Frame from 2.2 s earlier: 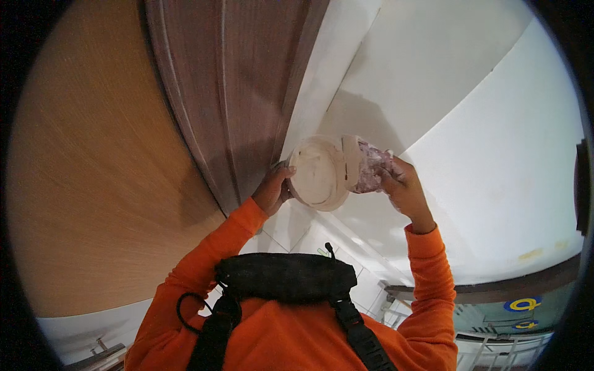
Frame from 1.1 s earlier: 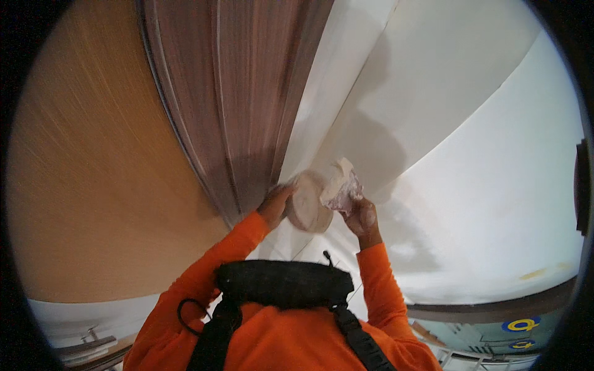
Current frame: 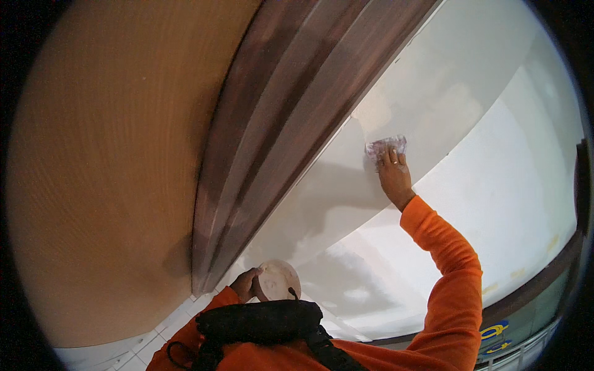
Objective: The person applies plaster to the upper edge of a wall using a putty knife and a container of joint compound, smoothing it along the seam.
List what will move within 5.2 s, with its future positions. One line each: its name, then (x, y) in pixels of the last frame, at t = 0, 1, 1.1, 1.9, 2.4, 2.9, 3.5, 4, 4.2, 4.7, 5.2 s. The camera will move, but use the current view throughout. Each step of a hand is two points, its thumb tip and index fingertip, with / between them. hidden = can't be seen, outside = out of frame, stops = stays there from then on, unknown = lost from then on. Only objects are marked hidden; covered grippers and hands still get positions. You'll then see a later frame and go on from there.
round plastic tub of joint compound: (278, 282) (264, 276) (259, 275) (268, 267) (272, 266) (272, 272) (267, 269) (267, 269) (267, 270) (268, 266) (337, 175)
plaster-covered purple putty knife: (385, 151) (335, 164) (343, 153) (399, 95) (366, 145) (358, 137) (399, 104) (346, 173) (333, 187) (348, 180) (356, 185)
left hand: (260, 270)/(266, 273) (250, 261)/(257, 272) (240, 258)/(246, 270) (242, 253)/(246, 262) (256, 256)/(256, 264) (255, 263)/(261, 269) (248, 261)/(248, 269) (252, 257)/(254, 265) (249, 258)/(251, 265) (250, 254)/(252, 260) (328, 164)/(327, 170)
right hand: (384, 168)/(381, 150) (331, 172)/(332, 166) (340, 161)/(340, 158) (410, 95)/(404, 94) (372, 160)/(366, 155) (362, 153)/(358, 144) (394, 110)/(396, 106) (336, 178)/(339, 168) (331, 195)/(330, 192) (354, 188)/(351, 184) (365, 183)/(358, 184)

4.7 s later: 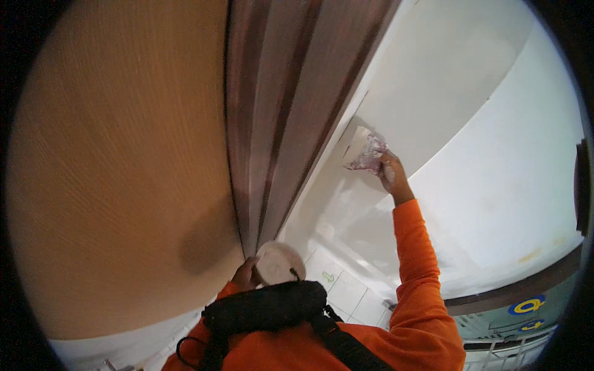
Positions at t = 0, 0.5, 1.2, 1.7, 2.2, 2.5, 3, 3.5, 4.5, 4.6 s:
round plastic tub of joint compound: (279, 264) (330, 172) (356, 165) (332, 202) (341, 222) (334, 220) (326, 230) (332, 213) (302, 241) (303, 240)
plaster-covered purple putty knife: (366, 151) (363, 179) (363, 171) (382, 127) (405, 27) (405, 31) (415, 14) (377, 87) (386, 94) (393, 85)
left hand: (256, 257)/(263, 258) (311, 162)/(318, 163) (354, 153)/(343, 155) (308, 195)/(314, 193) (316, 218)/(324, 216) (307, 214)/(318, 212) (302, 224)/(310, 222) (310, 210)/(315, 210) (280, 235)/(286, 234) (280, 236)/(287, 234)
right hand: (375, 162)/(371, 156) (378, 174)/(369, 174) (373, 167)/(359, 163) (406, 125)/(383, 112) (417, 44)/(404, 34) (402, 48)/(390, 33) (411, 18)/(410, 10) (368, 97)/(370, 85) (387, 97)/(384, 90) (392, 90)/(389, 82)

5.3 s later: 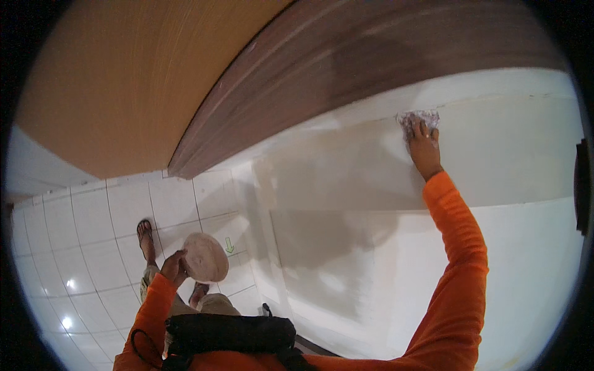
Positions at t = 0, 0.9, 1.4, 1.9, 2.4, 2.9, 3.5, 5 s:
round plastic tub of joint compound: (205, 258) (195, 280) (175, 274) (166, 274) (167, 263) (163, 266) (169, 264) (152, 271)
plaster-covered purple putty knife: (418, 123) (490, 123) (376, 158) (323, 167) (477, 127) (417, 137) (393, 131) (341, 150)
left hand: (184, 251)/(194, 250) (175, 280)/(180, 278) (154, 278)/(160, 270) (144, 277)/(150, 273) (145, 265)/(150, 256) (141, 266)/(149, 262) (144, 267)/(152, 258) (130, 274)/(137, 272)
right hand: (414, 140)/(411, 125) (487, 116)/(492, 115) (363, 153)/(374, 146) (333, 168)/(327, 160) (469, 139)/(478, 122) (411, 141)/(417, 130) (391, 136)/(394, 126) (335, 159)/(341, 149)

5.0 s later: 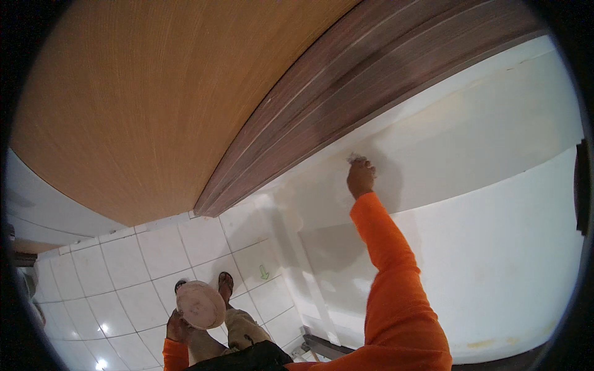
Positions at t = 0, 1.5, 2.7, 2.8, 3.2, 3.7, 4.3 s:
round plastic tub of joint compound: (200, 305) (202, 303) (199, 306) (193, 308) (195, 301) (212, 298) (207, 292)
plaster-covered purple putty knife: (358, 162) (426, 119) (378, 143) (356, 157) (381, 166) (418, 124) (428, 159)
left hand: (178, 310)/(184, 309) (180, 309)/(185, 305) (177, 313)/(184, 307) (171, 314)/(178, 309) (173, 308)/(180, 303) (191, 304)/(195, 302) (185, 301)/(190, 293)
right hand: (355, 172)/(358, 161) (422, 133)/(427, 113) (370, 150)/(376, 134) (346, 164)/(352, 150) (382, 172)/(379, 158) (427, 140)/(418, 129) (430, 175)/(429, 159)

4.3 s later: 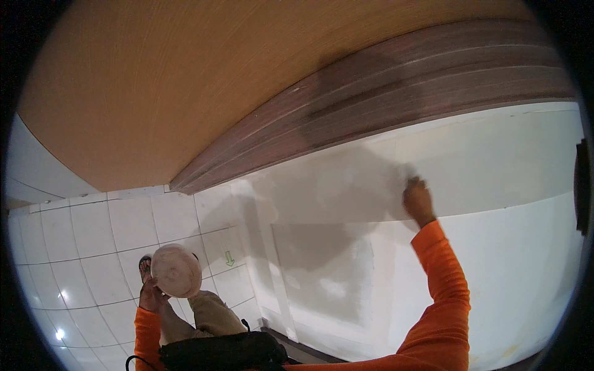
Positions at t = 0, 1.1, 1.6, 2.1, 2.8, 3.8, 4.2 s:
round plastic tub of joint compound: (176, 271) (157, 272) (151, 281) (177, 240) (224, 224) (269, 219) (305, 188)
plaster-covered purple putty knife: (411, 175) (427, 166) (320, 198) (398, 175) (488, 139) (525, 145) (461, 139)
left hand: (154, 278)/(159, 270) (133, 279)/(139, 274) (129, 286)/(135, 280) (149, 244)/(156, 240) (200, 220)/(208, 219) (254, 197)/(252, 204) (298, 172)/(293, 179)
right hand: (411, 191)/(412, 176) (420, 175)/(428, 160) (323, 191)/(322, 185) (410, 186)/(409, 173) (486, 164)/(485, 148) (519, 148)/(521, 146) (455, 140)/(457, 140)

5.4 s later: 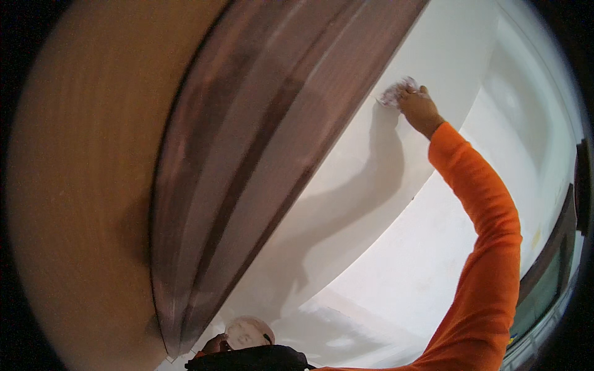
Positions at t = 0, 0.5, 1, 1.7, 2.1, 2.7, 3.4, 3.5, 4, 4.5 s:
round plastic tub of joint compound: (249, 335) (221, 364) outside outside outside outside outside outside outside (238, 339)
plaster-covered purple putty knife: (398, 94) (386, 54) (331, 141) (396, 86) (285, 226) (242, 266) (330, 90) (372, 28) (433, 98) (499, 68)
left hand: (227, 332)/(232, 333) (198, 365)/(206, 363) outside outside outside outside outside outside outside (104, 323)/(155, 322)
right hand: (406, 106)/(403, 101) (385, 72)/(383, 61) (318, 163)/(319, 139) (390, 102)/(387, 77) (273, 243)/(272, 224) (252, 257)/(247, 255) (359, 70)/(344, 75) (391, 16)/(384, 20) (473, 76)/(450, 57) (530, 80)/(489, 65)

